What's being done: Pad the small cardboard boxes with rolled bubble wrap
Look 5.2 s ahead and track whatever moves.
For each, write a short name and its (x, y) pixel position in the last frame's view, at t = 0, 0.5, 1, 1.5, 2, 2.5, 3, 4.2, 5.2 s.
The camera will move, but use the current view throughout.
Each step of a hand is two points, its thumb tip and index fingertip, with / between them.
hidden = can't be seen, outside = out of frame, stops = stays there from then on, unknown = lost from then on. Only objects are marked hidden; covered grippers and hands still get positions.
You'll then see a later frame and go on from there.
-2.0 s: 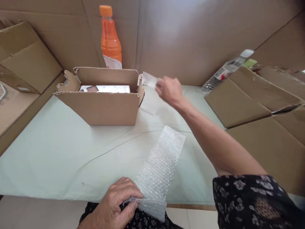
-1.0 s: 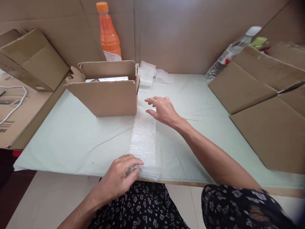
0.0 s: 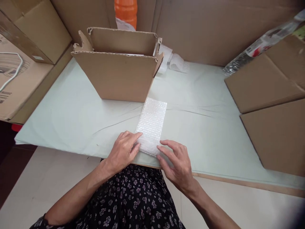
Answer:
small cardboard box with white package: (122, 67) (122, 67) (122, 67) (122, 67) (122, 67) (124, 69) (109, 90) (110, 97) (252, 89)
long bubble wrap strip: (151, 127) (146, 130) (142, 135) (136, 139) (150, 135) (182, 123) (164, 72) (147, 91) hidden
left hand: (139, 142)/(144, 134) (136, 142)/(142, 131) (132, 144)/(137, 133) (130, 143)/(122, 124) (121, 115)/(123, 94) (98, 77)/(106, 77) (87, 110)/(97, 105) unknown
right hand: (158, 153)/(154, 146) (156, 152)/(151, 144) (153, 149)/(149, 141) (145, 145)/(141, 140) (153, 135)/(151, 133) (187, 125)/(188, 120) (165, 61)/(164, 66) (161, 110)/(162, 98) (234, 124)/(244, 113)

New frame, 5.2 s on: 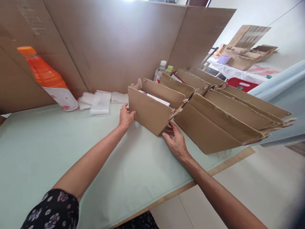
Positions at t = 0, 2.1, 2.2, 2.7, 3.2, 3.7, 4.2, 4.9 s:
small cardboard box with white package: (155, 108) (157, 97) stops
small cardboard box with red snack packets: hidden outside outside outside (40, 141) (53, 130) (42, 135) (42, 135)
short bubble wrap sheet: (101, 104) (101, 104) (101, 104) (101, 104) (101, 104) (102, 100) (115, 144) (116, 151)
left hand: (136, 112)/(132, 104) outside outside outside (37, 168)/(33, 164) (52, 160)/(44, 159) (44, 171)/(29, 162) (102, 182)/(99, 163)

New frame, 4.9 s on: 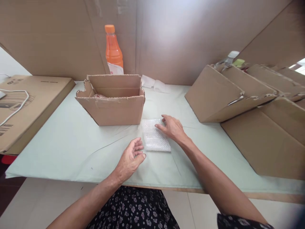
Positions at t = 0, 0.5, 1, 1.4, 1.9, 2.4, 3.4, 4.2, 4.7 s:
small cardboard box with red snack packets: (114, 102) (114, 102) (114, 102) (114, 102) (114, 102) (114, 102) (114, 102) (119, 103) (114, 116)
short bubble wrap sheet: (156, 135) (162, 141) (145, 148) (146, 144) (148, 139) (147, 143) (141, 143) (167, 103) (116, 112)
left hand: (146, 154)/(141, 139) (162, 160)/(160, 147) (139, 172)/(134, 155) (135, 168)/(135, 152) (138, 161)/(146, 159) (141, 153)/(145, 149) (133, 145)/(129, 131) (99, 112)/(105, 112) (94, 135)/(101, 134)
right hand: (158, 125)/(160, 121) (175, 135)/(176, 134) (161, 140)/(159, 127) (152, 161)/(145, 154) (153, 162)/(149, 156) (153, 161)/(150, 156) (148, 147)/(146, 146) (169, 107)/(169, 103) (124, 109)/(125, 112)

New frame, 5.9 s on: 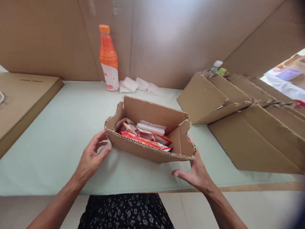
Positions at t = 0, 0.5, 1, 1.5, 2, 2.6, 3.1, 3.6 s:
small cardboard box with red snack packets: (149, 134) (195, 147) (203, 147) (213, 146) stops
short bubble wrap sheet: (152, 128) (194, 140) hidden hidden hidden hidden hidden hidden
left hand: (112, 145)/(110, 134) (131, 152)/(129, 140) (135, 167)/(136, 160) (130, 170)/(135, 163) (119, 187)/(125, 182) (101, 185)/(106, 172) (60, 209)/(66, 191) (85, 187)/(88, 177)
right hand: (170, 169)/(178, 139) (199, 171)/(221, 156) unknown

